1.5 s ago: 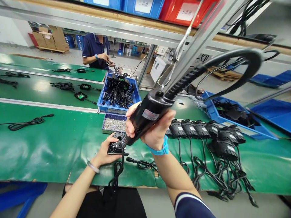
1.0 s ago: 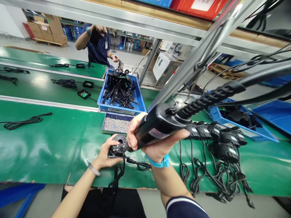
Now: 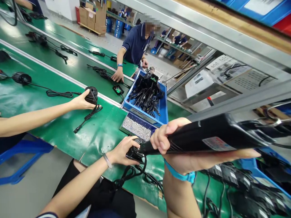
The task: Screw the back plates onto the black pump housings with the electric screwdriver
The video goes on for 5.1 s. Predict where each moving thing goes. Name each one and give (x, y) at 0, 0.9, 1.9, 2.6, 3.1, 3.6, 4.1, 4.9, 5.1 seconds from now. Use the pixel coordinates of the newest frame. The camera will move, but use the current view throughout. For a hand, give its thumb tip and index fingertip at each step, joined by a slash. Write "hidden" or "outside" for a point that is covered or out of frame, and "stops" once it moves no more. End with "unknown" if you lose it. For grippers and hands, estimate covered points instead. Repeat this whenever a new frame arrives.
black electric screwdriver: (200, 137) (196, 119) (242, 137) (206, 139) (189, 129) (181, 123) (188, 111) stops
black pump housing with cord: (135, 151) (137, 149) (138, 148) (151, 153) (150, 153) (147, 151) (148, 179) (160, 203) (168, 216)
left hand: (139, 165)/(139, 148) (147, 162)/(144, 150) (143, 162)/(139, 145) (137, 153)/(142, 142) (137, 155)/(135, 145) (135, 147)/(138, 131) (136, 141)/(137, 140) (135, 165)/(135, 142) (142, 194)/(140, 152)
right hand: (272, 151)/(173, 133) (250, 122)/(169, 112) unknown

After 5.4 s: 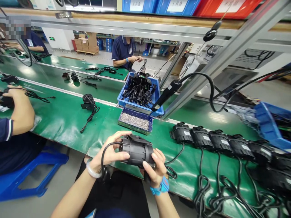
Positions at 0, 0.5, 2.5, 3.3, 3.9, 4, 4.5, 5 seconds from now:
black pump housing with cord: (136, 151) (151, 144) hidden (241, 175) stops
black pump housing with cord: (88, 102) (88, 102) (90, 103) (130, 135) stops
left hand: (132, 156)/(132, 134) (145, 148)/(140, 135) (94, 108)/(89, 101) (129, 146)/(130, 130) (121, 126)/(126, 124) (124, 124)/(127, 125) (128, 123)/(128, 124) (122, 126)/(122, 126)
right hand: (144, 161)/(138, 163) (161, 154)/(153, 142) (151, 143)/(149, 140) (149, 142)/(144, 141) (134, 127)/(136, 126) (136, 125)/(137, 126) (144, 142)/(143, 145) (144, 146)/(143, 147)

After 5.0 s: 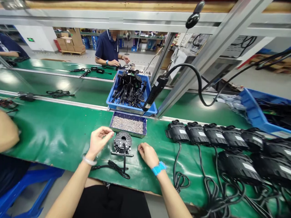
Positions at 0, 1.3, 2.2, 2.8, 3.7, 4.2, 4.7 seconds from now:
black electric screwdriver: (155, 92) (155, 92) (155, 92) (155, 92) (155, 92) (156, 89) (148, 95)
left hand: (113, 134)/(113, 133) (83, 125)/(86, 128) (121, 124)/(121, 125) (116, 130)/(118, 132) (121, 128)/(120, 132) (120, 124)/(122, 127) (118, 139)/(121, 138)
right hand: (140, 149)/(139, 151) (140, 146)/(132, 142) (130, 133)/(129, 135) (133, 140)/(129, 138) (142, 154)/(137, 139) (153, 100)/(156, 93) (149, 102)/(153, 93)

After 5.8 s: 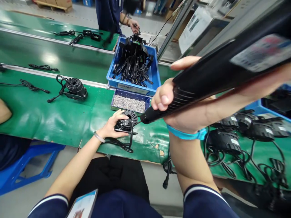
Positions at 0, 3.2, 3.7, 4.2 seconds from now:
black electric screwdriver: hidden (104, 72) (144, 79) hidden
black pump housing with cord: (126, 122) (134, 124) (135, 124) (131, 119)
left hand: (126, 134)/(127, 118) (141, 132)/(138, 121) (141, 133)/(138, 122) (137, 123)/(133, 113)

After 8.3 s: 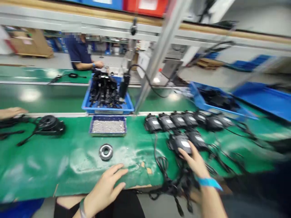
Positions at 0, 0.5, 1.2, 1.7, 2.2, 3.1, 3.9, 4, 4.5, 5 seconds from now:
black pump housing with cord: (50, 125) (56, 126) (72, 139) (104, 144) (106, 143) (108, 145) stops
left hand: (124, 184)/(129, 170) (61, 135)/(47, 124) (80, 145)/(65, 133) (109, 157)/(102, 136) (111, 156)/(103, 136) (115, 161)/(106, 138) (104, 126)/(105, 128) (104, 125)/(104, 127) (85, 133)/(84, 132) (104, 152)/(104, 153)

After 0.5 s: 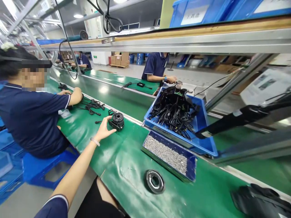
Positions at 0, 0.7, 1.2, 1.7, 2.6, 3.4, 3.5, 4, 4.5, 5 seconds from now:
black pump housing with cord: (117, 121) (124, 140) (155, 170) (159, 172) (159, 176) (165, 179) stops
left hand: (117, 129)/(112, 116) (128, 150)/(120, 130) (155, 190)/(153, 158) (158, 192)/(157, 160) (159, 202)/(158, 165) (152, 144)/(152, 146) (153, 144)/(153, 146) (140, 144)/(138, 142) (152, 180)/(151, 181) (155, 182)/(148, 180)

